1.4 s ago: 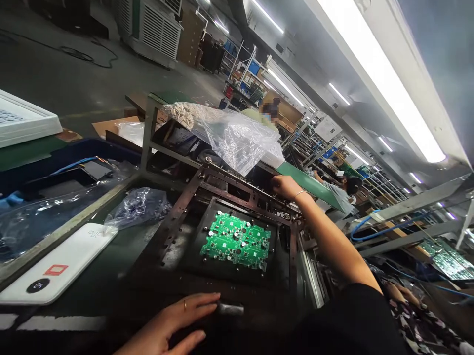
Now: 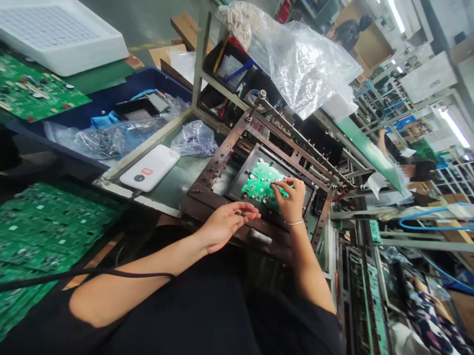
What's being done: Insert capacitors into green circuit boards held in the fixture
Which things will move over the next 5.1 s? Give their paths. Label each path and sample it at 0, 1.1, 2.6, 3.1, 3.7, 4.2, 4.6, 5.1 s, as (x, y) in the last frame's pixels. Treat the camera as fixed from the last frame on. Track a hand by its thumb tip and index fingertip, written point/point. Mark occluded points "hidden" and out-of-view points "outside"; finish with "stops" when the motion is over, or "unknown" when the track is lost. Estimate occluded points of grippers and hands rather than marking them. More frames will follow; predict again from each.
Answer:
small black capacitor: hidden hidden hidden (246, 222) (248, 221) (289, 206) (297, 199) (295, 198)
left hand: (249, 218)/(254, 209) (249, 210)/(249, 213) (249, 214)/(248, 211) (247, 213)/(242, 222) (251, 219)/(248, 218) (267, 233)/(272, 229) (263, 250)/(271, 240) (263, 251)/(271, 241)
right hand: (274, 186)/(274, 184) (271, 182)/(271, 182) (264, 207)/(264, 205) (262, 201)/(262, 200) (256, 217)/(257, 212) (289, 209)/(288, 207) (298, 201)/(296, 200) (298, 200)/(296, 199)

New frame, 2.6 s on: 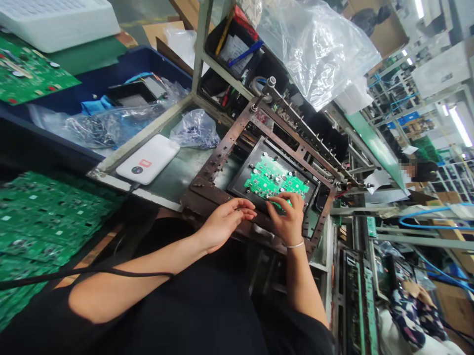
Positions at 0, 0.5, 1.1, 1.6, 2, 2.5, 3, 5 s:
small black capacitor: hidden (251, 219) (252, 218) (293, 203) (300, 195) (298, 194) (296, 194) hidden
left hand: (253, 211)/(253, 208) (252, 210)/(246, 219) (256, 216)/(252, 215) (271, 230)/(276, 226) (266, 246)/(273, 236) stops
right hand: (268, 204)/(268, 201) (266, 197)/(265, 196) (260, 214)/(262, 209) (293, 205)/(292, 204) (301, 197)/(299, 196) (301, 196)/(299, 195) (299, 196)/(297, 194) (321, 138)/(317, 138)

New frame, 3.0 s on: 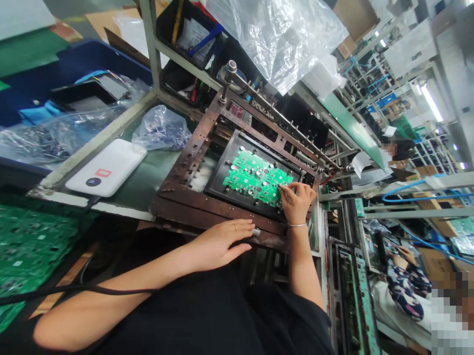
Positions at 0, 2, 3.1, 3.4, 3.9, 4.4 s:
right hand: (282, 189)/(280, 187) (299, 127)/(295, 127) (277, 207)/(276, 207) stops

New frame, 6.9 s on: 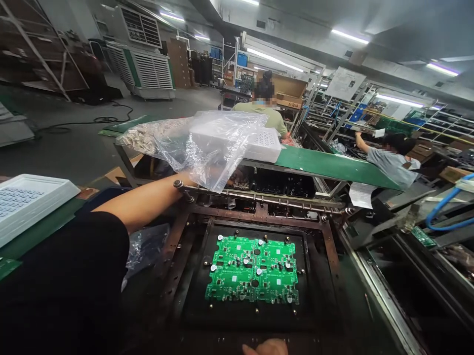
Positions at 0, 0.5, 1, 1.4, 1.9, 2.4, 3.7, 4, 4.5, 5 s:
small silver component: hidden hidden hidden (153, 311) outside outside (255, 263) (254, 262) hidden hidden

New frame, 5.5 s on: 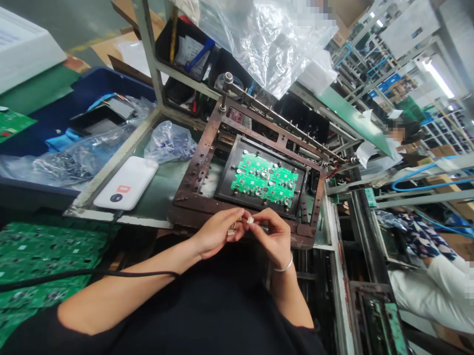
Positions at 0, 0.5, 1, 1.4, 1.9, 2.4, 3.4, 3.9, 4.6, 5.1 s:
small silver component: (250, 220) (263, 196) (261, 196) hidden hidden hidden hidden hidden hidden hidden
small silver component: hidden hidden (238, 218) (247, 225) (264, 232) (295, 207) (290, 203) hidden hidden hidden
small silver component: hidden hidden hidden hidden hidden (258, 241) (248, 239) (269, 230) (272, 229) (295, 185)
left hand: (249, 213)/(250, 220) (243, 215)/(238, 223) (243, 217)/(244, 218) (252, 222)/(253, 225) (269, 232)/(264, 228) (275, 231)/(273, 230) (270, 223)/(271, 225) (273, 226)/(268, 228) (277, 227)/(266, 234) (268, 220)/(264, 226)
right hand: (253, 221)/(253, 218) (264, 197)/(263, 196) (263, 198)/(262, 192) (250, 229)/(249, 223) (264, 239)/(265, 231) (296, 208)/(296, 207) (290, 204)/(289, 204) (279, 231)/(280, 224) (275, 236)/(271, 228) (297, 188)/(296, 187)

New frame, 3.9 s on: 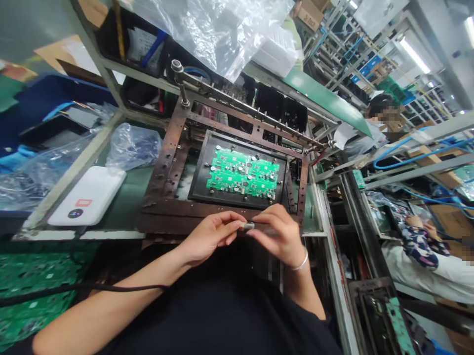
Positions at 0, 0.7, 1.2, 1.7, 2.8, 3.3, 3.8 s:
small silver component: (244, 227) (246, 226) (276, 177) (274, 177) hidden hidden hidden
left hand: (246, 222)/(245, 225) (250, 223)/(243, 232) (241, 217)/(240, 224) (236, 218)/(236, 226) (206, 198)/(225, 199) (146, 201)/(179, 197) (141, 206)/(168, 202)
right hand: (255, 227)/(256, 219) (248, 233)/(244, 225) (278, 179)/(278, 179) (276, 180)/(275, 180) (223, 208)/(218, 204) (237, 91)/(238, 96) (250, 95)/(247, 93)

